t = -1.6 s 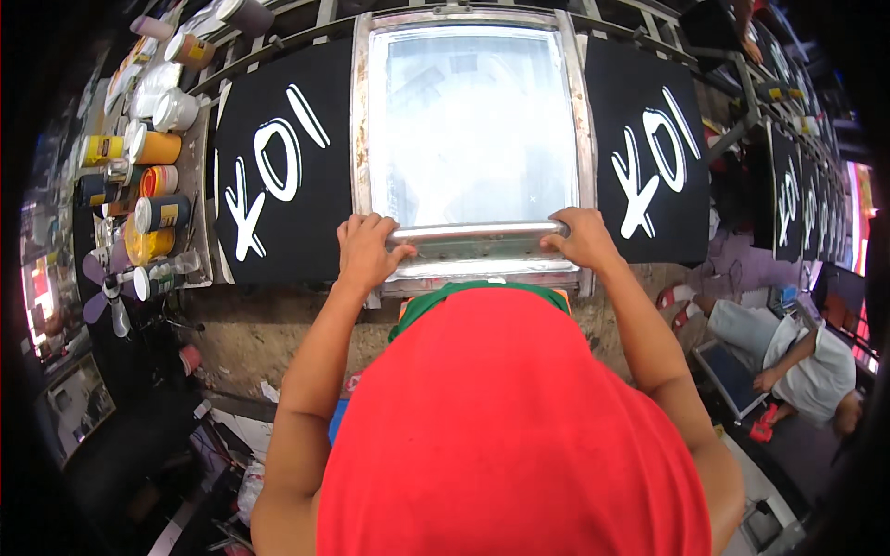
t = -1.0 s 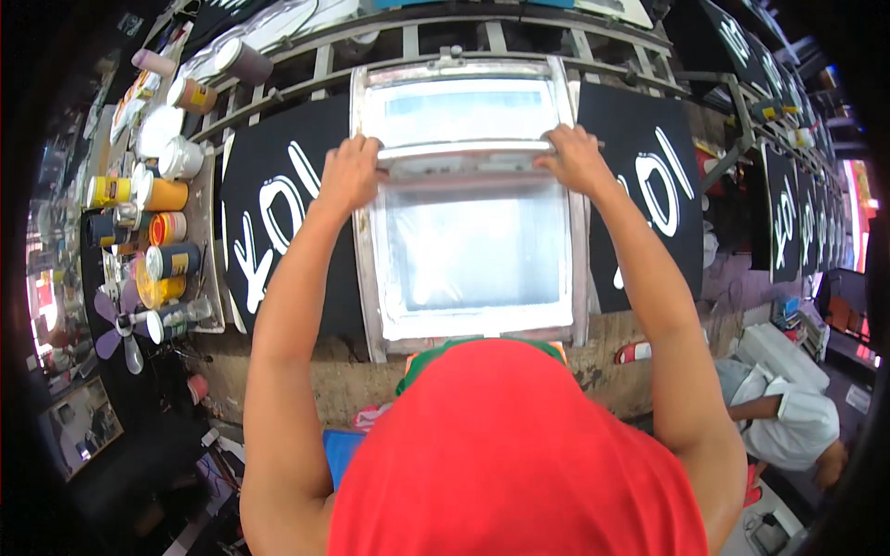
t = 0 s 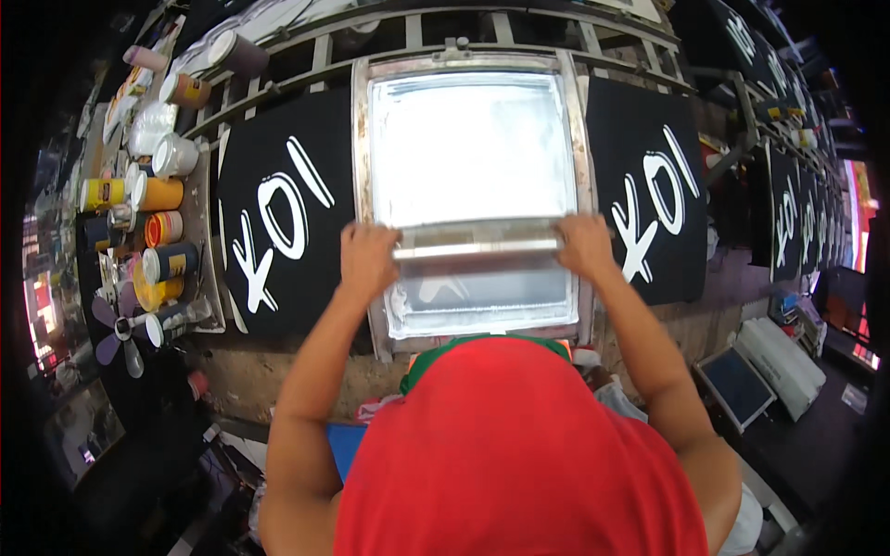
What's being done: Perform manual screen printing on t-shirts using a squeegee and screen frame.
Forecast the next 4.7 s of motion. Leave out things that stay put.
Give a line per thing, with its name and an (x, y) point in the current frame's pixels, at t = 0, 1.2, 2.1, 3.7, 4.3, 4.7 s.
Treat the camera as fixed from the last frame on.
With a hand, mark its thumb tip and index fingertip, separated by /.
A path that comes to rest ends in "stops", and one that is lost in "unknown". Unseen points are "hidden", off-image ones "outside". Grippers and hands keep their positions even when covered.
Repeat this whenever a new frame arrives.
metal-handled squeegee: (477, 243) (484, 318) (483, 322) (467, 87) stops
left hand: (388, 252)/(396, 235) (403, 328)/(407, 307) (403, 330)/(405, 312) (384, 95)/(389, 75) (385, 97)/(387, 75) (383, 101)/(389, 84)
right hand: (563, 244)/(556, 229) (562, 316)/(556, 300) (561, 312)/(556, 297) (524, 93)/(539, 70) (521, 93)/(537, 68) (542, 96)/(540, 82)

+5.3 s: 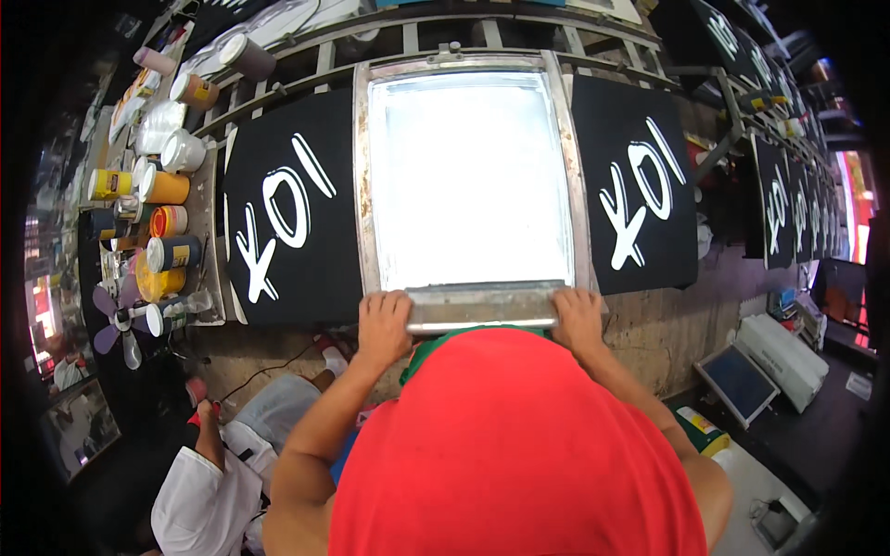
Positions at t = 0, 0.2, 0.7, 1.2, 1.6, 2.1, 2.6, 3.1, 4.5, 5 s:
metal-handled squeegee: (481, 311) (489, 291) (434, 187) (620, 185) (625, 181) (624, 177) (640, 193) (646, 160) (602, 218) (646, 180)
metal screen printing frame: (471, 189) (471, 189) (477, 197) (623, 191) (627, 188) (621, 182) (613, 190) stops
left hand: (401, 320)/(409, 300) (401, 319)/(403, 297) (393, 254)/(374, 256) (590, 242)/(561, 244) (609, 235)/(579, 238) (607, 225)/(576, 227) (604, 241)/(587, 226) (589, 164)/(588, 149) (616, 296)/(584, 291) (629, 242)/(607, 233)
right hand: (560, 314)/(554, 296) (573, 286)/(593, 260) (595, 257)/(584, 278) (701, 260)/(685, 278) (707, 244)/(691, 258) (695, 242)/(681, 257) (700, 207)/(716, 178) (695, 165)/(689, 154) (601, 142)/(589, 139) (672, 126)/(661, 121)

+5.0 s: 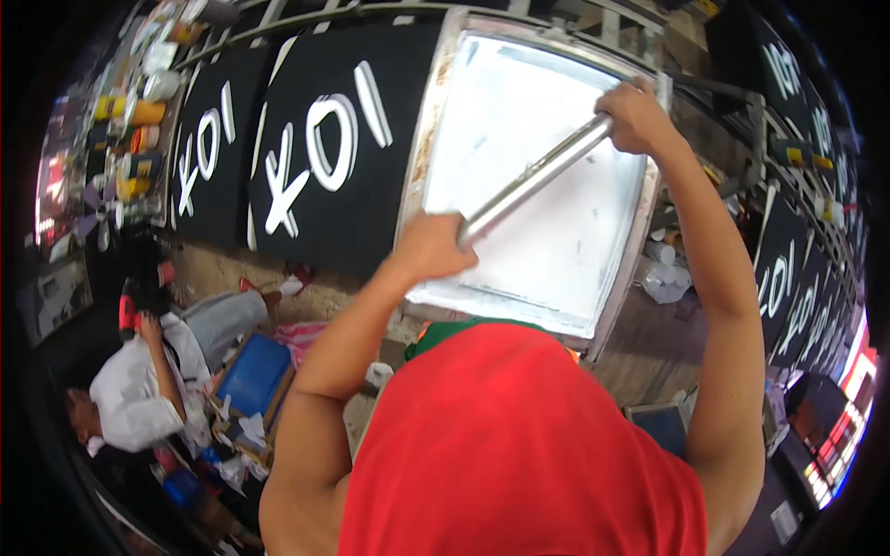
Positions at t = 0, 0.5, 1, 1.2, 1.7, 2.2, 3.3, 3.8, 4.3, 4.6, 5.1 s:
metal-handled squeegee: (535, 181) (560, 84) (511, 288) (547, 126) (506, 304) (557, 86) (509, 282) (541, 165) (552, 102) (555, 75) (509, 281)
left hand: (471, 251)/(455, 231) (474, 61)/(484, 44) (417, 270)/(433, 250) (452, 101)/(468, 88) (417, 290)/(429, 274) (465, 66)/(480, 53) (452, 277)/(433, 251) (458, 153)/(452, 125) (469, 85)/(477, 64) (468, 57)/(476, 41) (414, 266)/(428, 250)
right hand: (617, 121)/(603, 111) (642, 115)/(636, 107) (589, 314)/(588, 297) (629, 162)/(624, 145) (582, 326)/(580, 308) (634, 119)/(628, 103) (563, 304)/(585, 283) (612, 190)/(631, 170) (624, 134)/(625, 116) (632, 108)/(631, 95) (587, 304)/(586, 287)

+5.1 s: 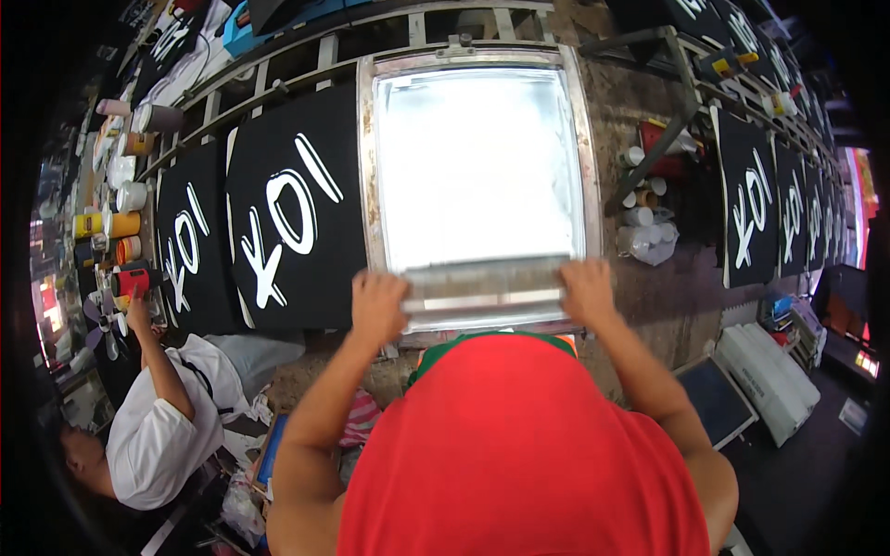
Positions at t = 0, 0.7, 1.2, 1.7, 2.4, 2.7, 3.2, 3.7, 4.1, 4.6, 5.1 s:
metal-handled squeegee: (485, 291) (465, 110) (483, 239) (475, 151) (486, 288) (484, 290) (472, 160) (469, 82) (467, 81) (469, 82) (483, 216)
left hand: (396, 303)/(403, 285) (382, 118)/(383, 105) (393, 247)/(399, 231) (389, 157)/(396, 143) (422, 300)/(405, 280) (434, 298)/(408, 281) (396, 173)/(385, 148) (390, 95)/(394, 68) (391, 94)/(394, 67) (389, 94)/(394, 73) (396, 223)/(403, 207)
right hand: (568, 287)/(561, 272) (547, 105)/(540, 93) (573, 240)/(564, 224) (563, 150)/(554, 140) (550, 288)/(561, 263) (538, 289)/(556, 264) (537, 163)/(556, 143) (525, 87)/(539, 68) (525, 87)/(540, 61) (544, 90)/(543, 74) (569, 218)/(562, 205)

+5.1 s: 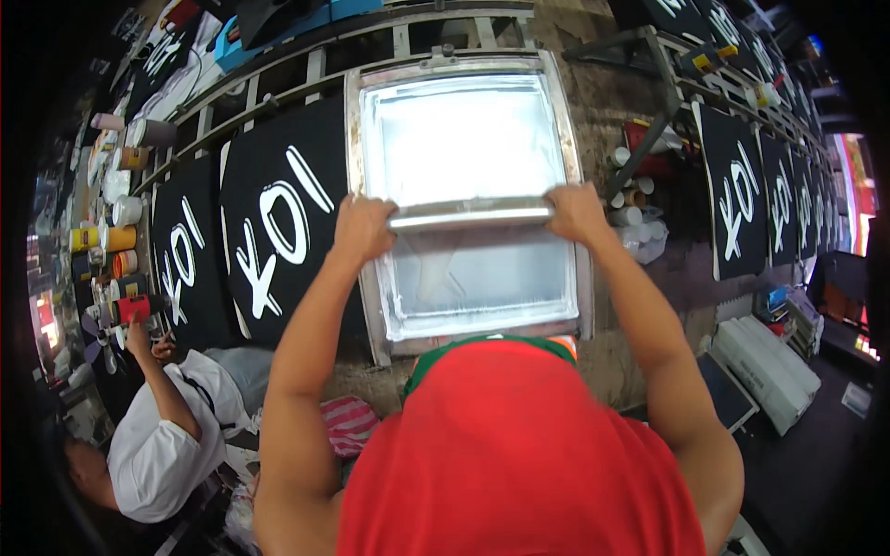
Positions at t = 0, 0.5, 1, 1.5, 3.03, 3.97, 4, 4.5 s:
metal-handled squeegee: (470, 215) (469, 261) (504, 217) (720, 292) (721, 180) (744, 183) (740, 174) (727, 196)
metal screen printing frame: (467, 203) (467, 203) (530, 205) (709, 295) (717, 194) stops
left hand: (386, 226)/(392, 210) (396, 314)/(387, 296) (463, 294)/(442, 282) (683, 320)/(661, 299) (716, 233)/(692, 234) (719, 186)/(723, 175) (716, 174)/(721, 163) (699, 195)/(694, 182)
right hand: (556, 215)/(549, 202) (598, 279)/(620, 261) (640, 291)/(623, 304) (720, 385)/(700, 382) (767, 244)/(759, 249) (764, 186)/(759, 172) (761, 180)/(754, 171) (750, 201)/(747, 190)

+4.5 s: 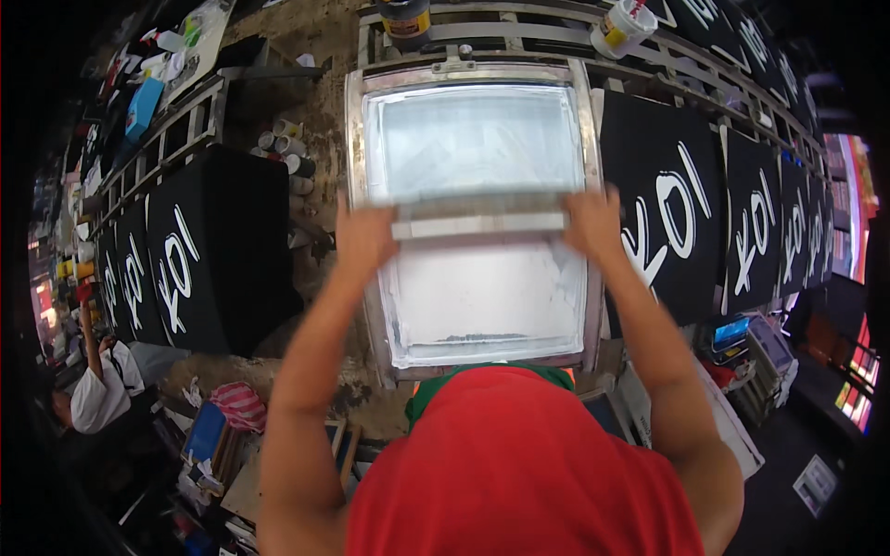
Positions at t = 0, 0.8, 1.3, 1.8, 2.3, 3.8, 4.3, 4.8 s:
metal-handled squeegee: (480, 221) (484, 184) (487, 259) (483, 200) (485, 324) (471, 155) (486, 312) (475, 140)
left hand: (390, 231)/(392, 211) (394, 195)/(398, 183) (392, 263)/(400, 253) (387, 207)/(393, 189) (419, 335)/(402, 311) (381, 162)/(386, 149) (398, 322)/(401, 303) (384, 151)/(384, 133)
right hand: (566, 223)/(564, 202) (569, 190)/(565, 167) (572, 264)/(572, 241) (575, 199)/(567, 179) (553, 326)/(568, 303) (563, 162)/(557, 146) (574, 316)/(569, 299) (566, 143)/(559, 128)

